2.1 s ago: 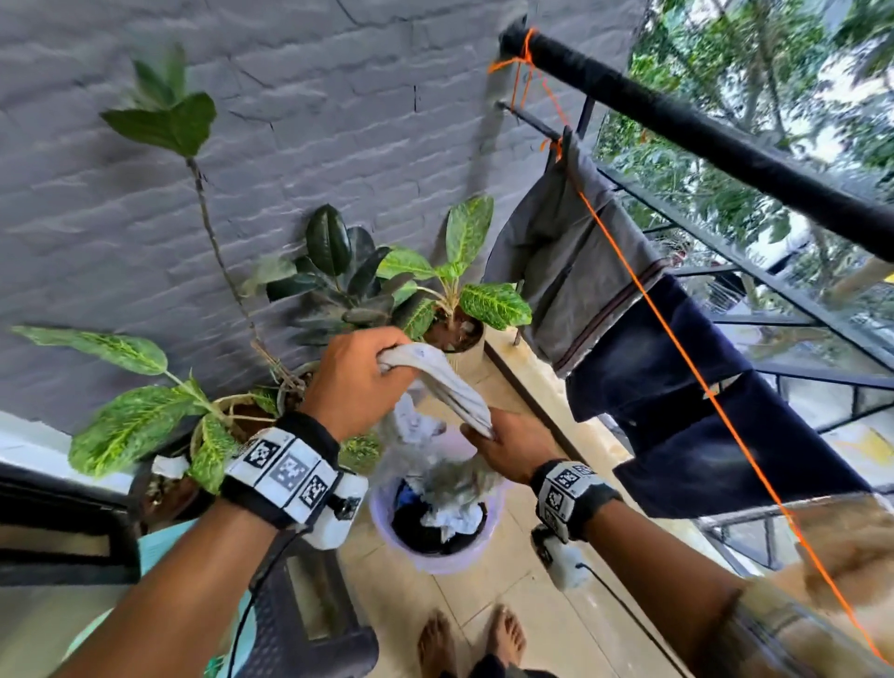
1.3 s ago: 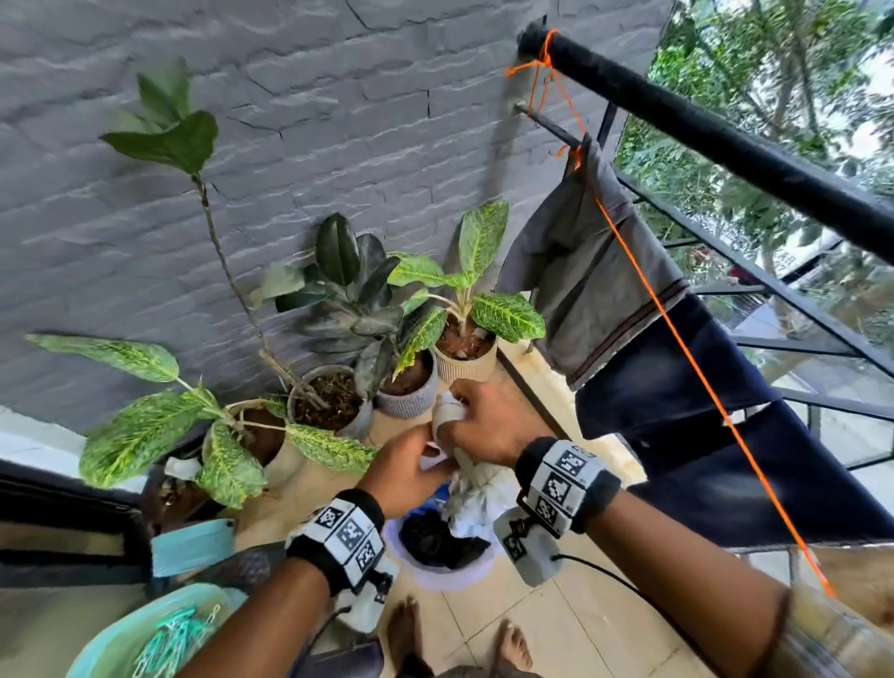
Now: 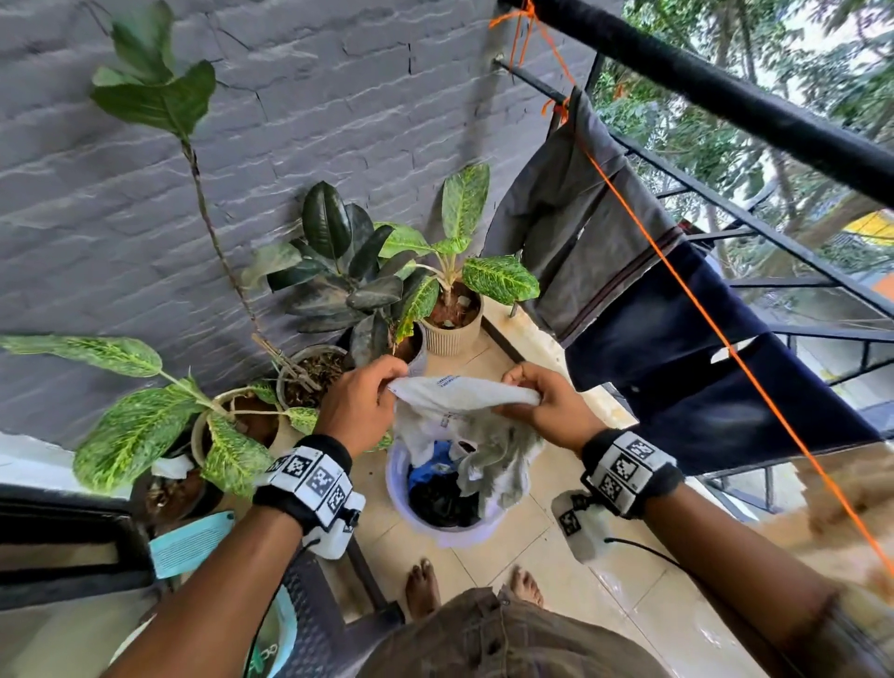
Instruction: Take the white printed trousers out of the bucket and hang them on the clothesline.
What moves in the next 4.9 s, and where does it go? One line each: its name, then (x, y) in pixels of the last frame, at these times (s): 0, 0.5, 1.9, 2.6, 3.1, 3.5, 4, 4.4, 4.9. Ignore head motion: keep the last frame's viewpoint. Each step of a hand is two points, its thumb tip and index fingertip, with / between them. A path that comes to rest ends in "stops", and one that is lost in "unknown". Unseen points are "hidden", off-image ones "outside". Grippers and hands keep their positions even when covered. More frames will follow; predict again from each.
white printed trousers: (472, 426) (473, 391) (466, 432) (480, 419) (464, 427) (443, 445) (453, 440) (471, 431) (452, 461)
left hand: (387, 393)/(406, 375) (498, 450)/(472, 405) (454, 360)/(461, 371) (474, 442)/(454, 419) (447, 390)/(428, 415) (468, 353)/(444, 382) (455, 351)/(433, 366) (445, 403)/(437, 352) (475, 379)/(465, 361)
right hand: (499, 407)/(506, 393) (487, 344)/(506, 328) (495, 399)/(493, 396) (479, 361)/(481, 362) (508, 365)/(519, 369) (456, 422)/(458, 390) (478, 384)/(476, 400) (504, 356)/(504, 374) (458, 439)/(468, 424)

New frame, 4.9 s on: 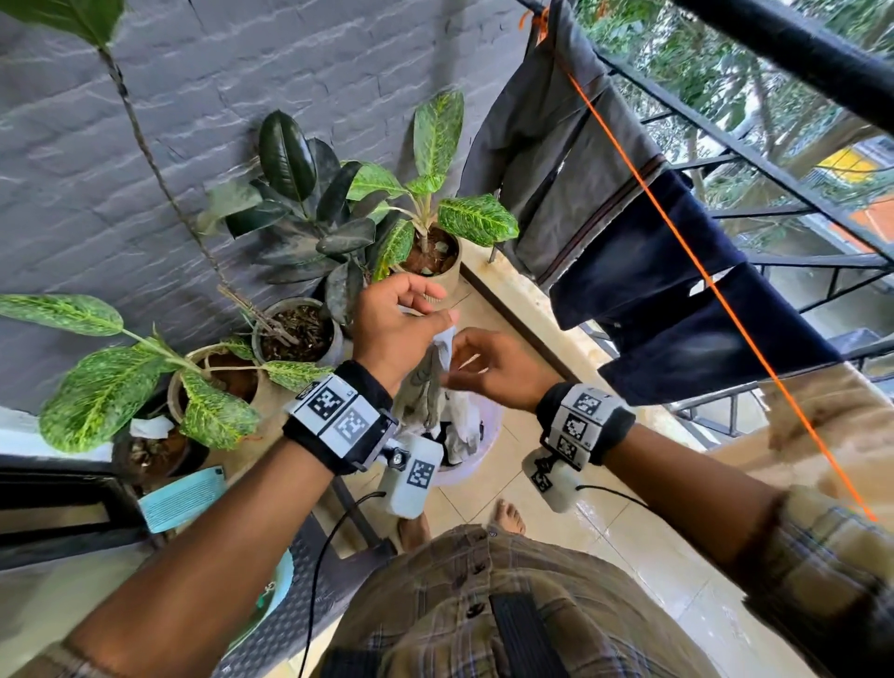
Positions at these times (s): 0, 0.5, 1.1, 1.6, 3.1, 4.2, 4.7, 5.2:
white printed trousers: (433, 398) (431, 383) (442, 397) (434, 371) (462, 396) (442, 370) (482, 405) (573, 490)
left hand: (453, 316)/(442, 296) (415, 337)/(425, 314) (445, 301)/(463, 291) (439, 263)/(470, 276) (384, 409)/(368, 387) (328, 333)/(330, 338) (386, 391)/(403, 343) (478, 442)/(481, 419)
right hand: (438, 377)/(448, 363) (441, 323)/(443, 332) (462, 355)/(463, 315) (468, 359)/(462, 356) (526, 338)/(511, 334) (537, 362)/(557, 357) (628, 415)/(630, 409) (679, 575)/(679, 524)

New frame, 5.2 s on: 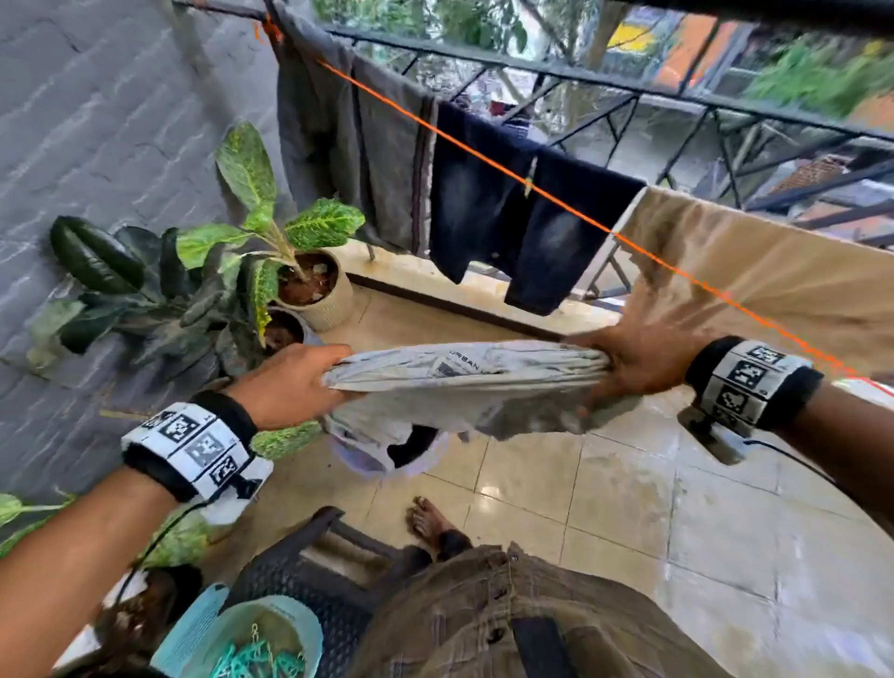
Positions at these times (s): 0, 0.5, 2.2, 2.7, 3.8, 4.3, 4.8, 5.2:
white printed trousers: (468, 391) (698, 478) hidden outside outside outside outside outside
left hand: (369, 398)/(367, 380) (535, 400)/(563, 366) unknown
right hand: (574, 406)/(566, 371) (869, 479)/outside unknown

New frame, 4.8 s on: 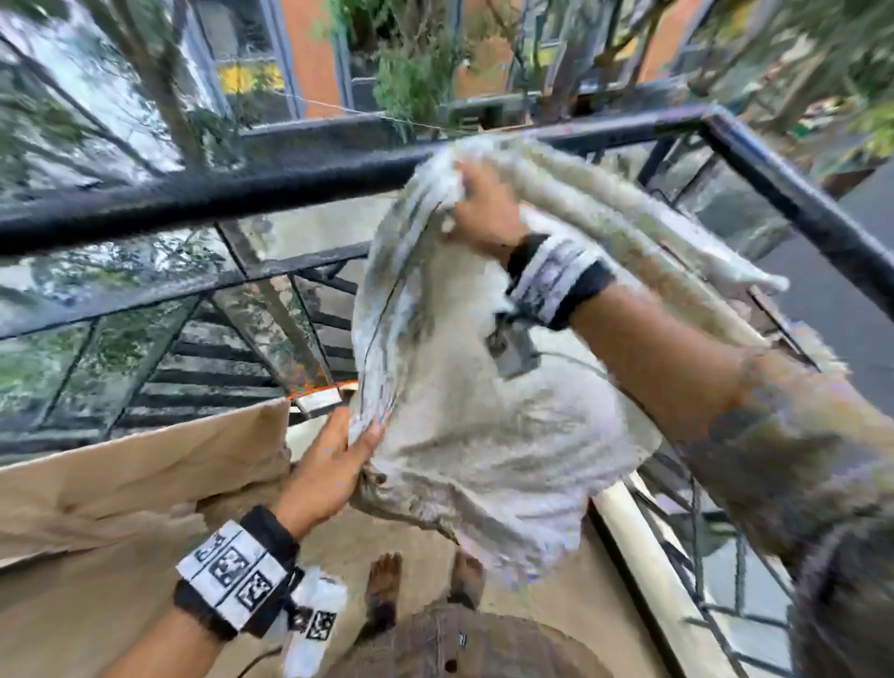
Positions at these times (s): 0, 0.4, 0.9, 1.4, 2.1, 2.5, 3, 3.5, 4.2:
white printed trousers: (489, 391) (446, 421) (494, 398) (498, 388) (516, 372) (518, 377) (523, 365) (537, 367) (529, 367)
left hand: (378, 422)/(383, 398) (382, 472)/(379, 471) (373, 472)/(368, 455) (370, 450)/(370, 447) (398, 398)/(385, 402) (391, 374)/(385, 361) (390, 380)/(390, 375) (388, 376)/(391, 375) (389, 387)/(386, 379)
right hand: (444, 209)/(443, 190) (432, 358)/(431, 345) (589, 340)/(601, 328) (599, 344)/(596, 347) (596, 357)/(596, 357) (613, 347)/(614, 344) (641, 322)/(652, 321) (686, 263)/(684, 259) (631, 329)/(631, 334)

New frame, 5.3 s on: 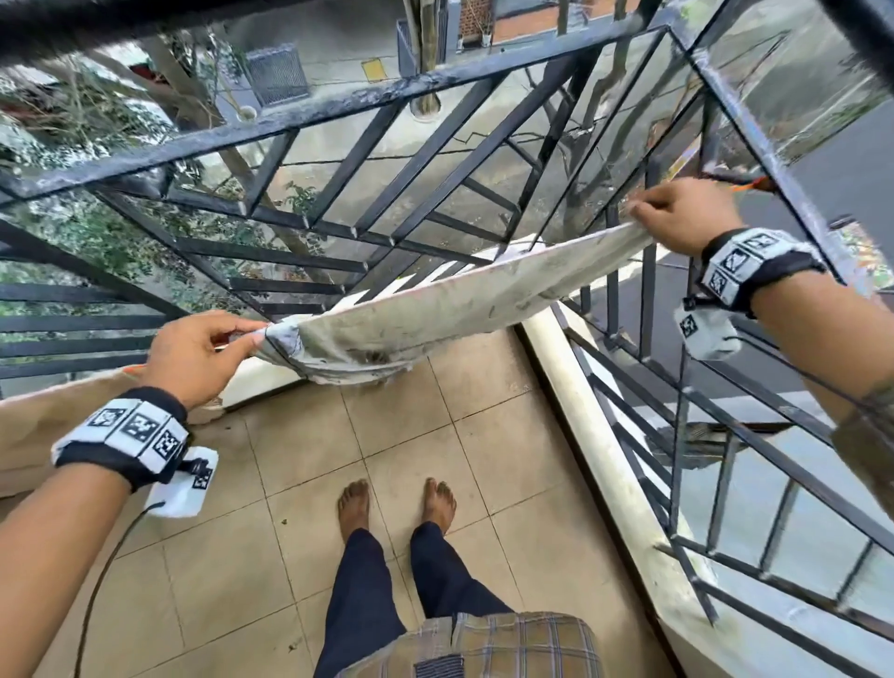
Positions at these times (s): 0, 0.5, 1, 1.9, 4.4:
left hand: (260, 334)/(268, 329) (151, 292)/(149, 287) (174, 321)/(176, 315) (131, 349)/(122, 326) (188, 363)/(183, 346)
right hand: (630, 207)/(635, 216) (651, 186)/(656, 204) (648, 169)/(657, 188) (655, 172)/(661, 194) (707, 207)/(684, 196)

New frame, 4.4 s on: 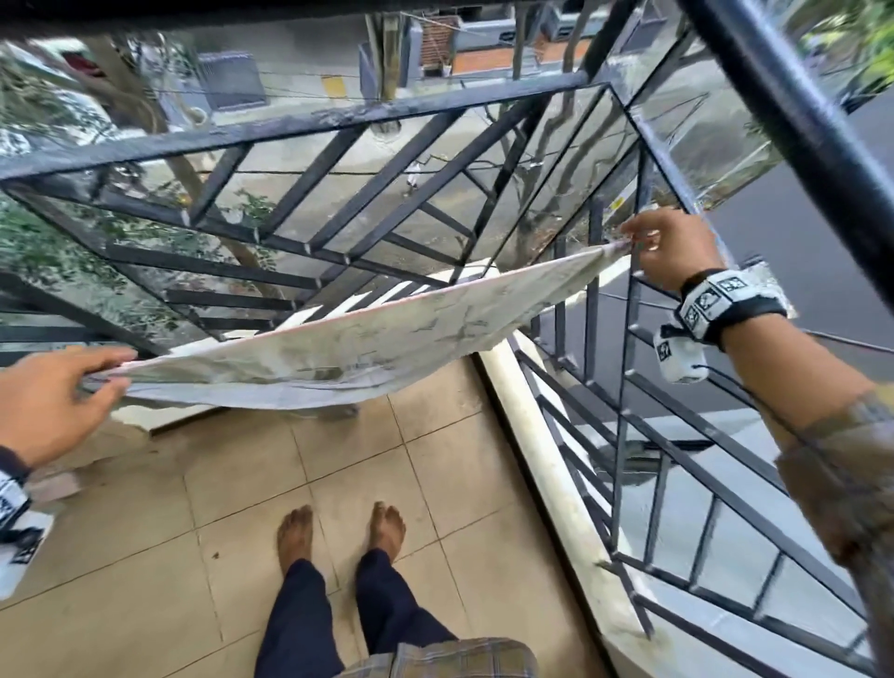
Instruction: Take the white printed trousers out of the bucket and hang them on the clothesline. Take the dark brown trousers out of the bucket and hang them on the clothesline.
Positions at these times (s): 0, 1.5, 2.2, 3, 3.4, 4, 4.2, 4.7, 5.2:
white printed trousers: (398, 335) (319, 342) (319, 342) hidden hidden hidden hidden hidden hidden
left hand: (112, 382)/(107, 363) outside outside outside outside outside outside outside outside
right hand: (642, 247)/(623, 235) (159, 349)/(157, 343) outside outside outside outside outside outside unknown

